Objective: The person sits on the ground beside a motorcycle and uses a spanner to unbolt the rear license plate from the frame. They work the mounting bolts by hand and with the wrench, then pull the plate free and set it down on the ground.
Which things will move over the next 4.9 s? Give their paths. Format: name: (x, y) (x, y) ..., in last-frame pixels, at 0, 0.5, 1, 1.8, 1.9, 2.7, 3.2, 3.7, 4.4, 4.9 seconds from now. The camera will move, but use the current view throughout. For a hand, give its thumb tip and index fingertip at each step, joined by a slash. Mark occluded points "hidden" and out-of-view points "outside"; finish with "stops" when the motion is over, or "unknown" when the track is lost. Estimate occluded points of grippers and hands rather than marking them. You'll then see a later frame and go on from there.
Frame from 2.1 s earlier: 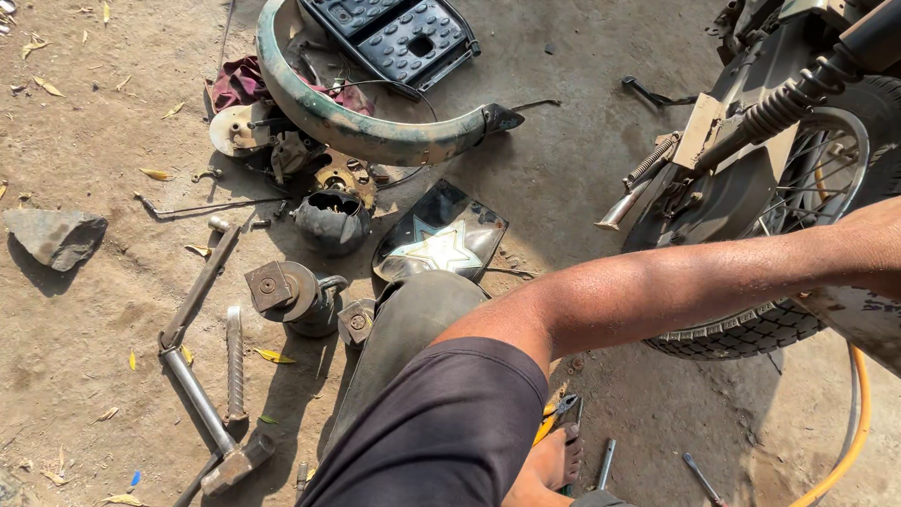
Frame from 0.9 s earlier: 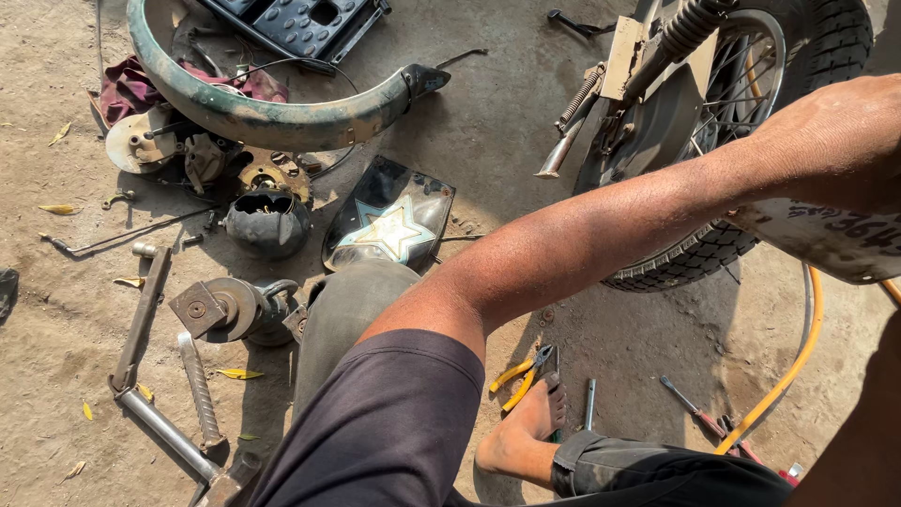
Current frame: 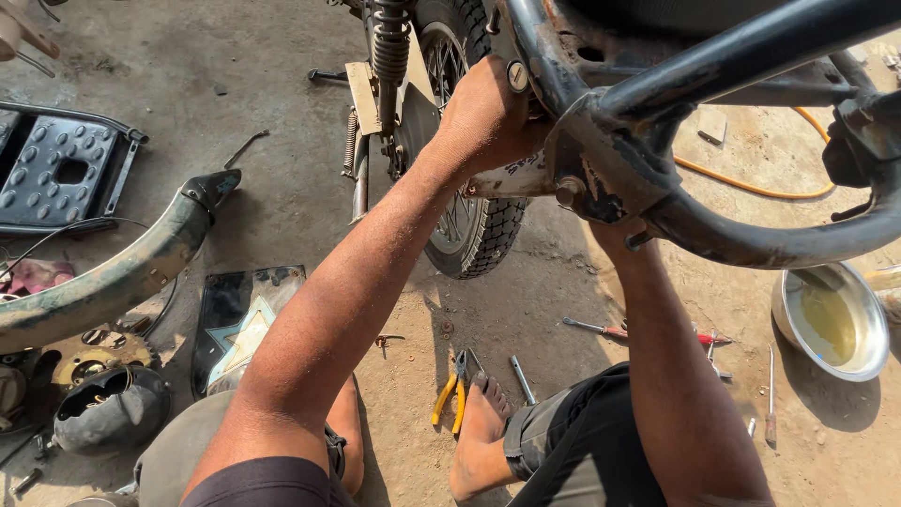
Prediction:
white license plate: (524, 175) (518, 176) (507, 180) (509, 174) (507, 174) (494, 179) (491, 169) (532, 155) (523, 160) (524, 159)
left hand: (559, 112)/(554, 94) (553, 118)/(550, 100) (551, 123)/(559, 83) (555, 118)/(552, 82) (554, 116)/(556, 81) (544, 129)/(554, 85) (553, 112)/(562, 83) (543, 101)/(541, 76) (552, 97)/(548, 58) (529, 80)/(532, 76)
right hand: (589, 162)/(588, 142) (551, 179)/(555, 175) (563, 175)/(564, 165) (549, 182)/(547, 178) (544, 183)/(539, 180) (552, 171)/(565, 170) (570, 152)/(595, 141) (536, 158)/(558, 142) (520, 130)/(542, 110) (511, 123)/(535, 98)

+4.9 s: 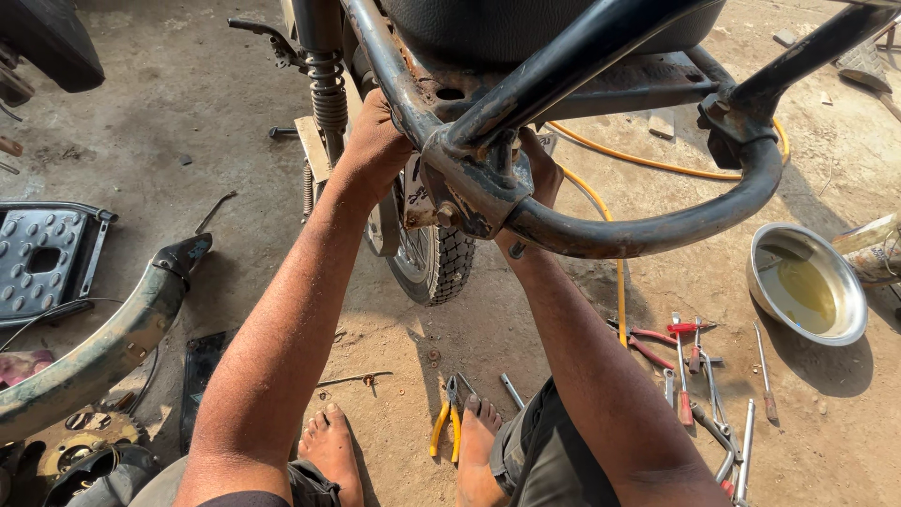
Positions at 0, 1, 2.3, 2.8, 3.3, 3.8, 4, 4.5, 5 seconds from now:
white license plate: (458, 186) (452, 200) (480, 177) (485, 173) (488, 171) stops
left hand: (448, 115)/(451, 111) (430, 85)/(433, 94) (437, 93)/(435, 93) (428, 104)/(431, 103) (437, 111)/(416, 100) (434, 112)/(414, 97) (437, 112)/(420, 95) (453, 132)/(445, 111) (438, 115)/(440, 101)
right hand: (436, 156)/(456, 130) (448, 168)/(474, 144) (440, 171)/(468, 126) (438, 176)/(471, 128) (449, 164)/(480, 141) (459, 162)/(482, 130) (455, 166)/(474, 142) (459, 161)/(460, 139) (453, 161)/(455, 134)

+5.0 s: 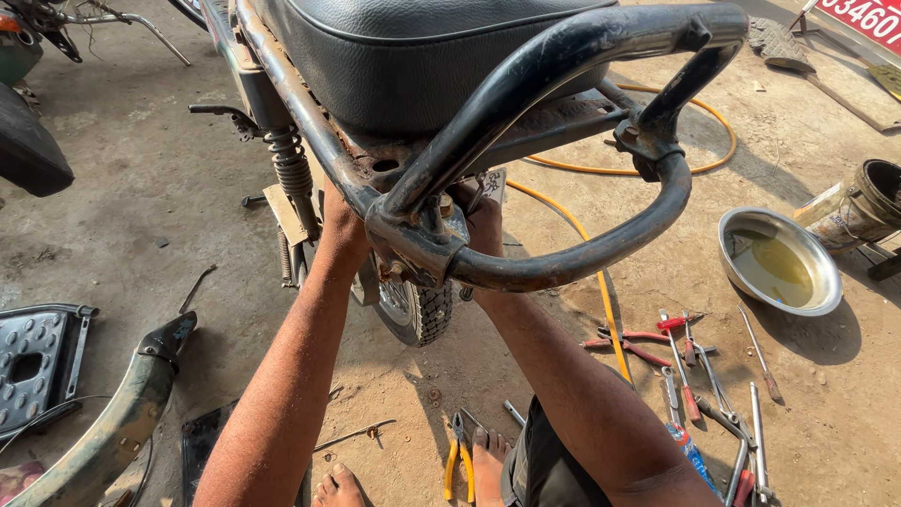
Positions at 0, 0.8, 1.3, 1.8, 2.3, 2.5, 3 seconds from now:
right hand: (413, 210)/(411, 186) (429, 205)/(433, 186) (432, 200)/(445, 186) (421, 227)/(429, 182) (411, 208)/(445, 164) (422, 204)/(449, 177) (452, 201)/(469, 200)

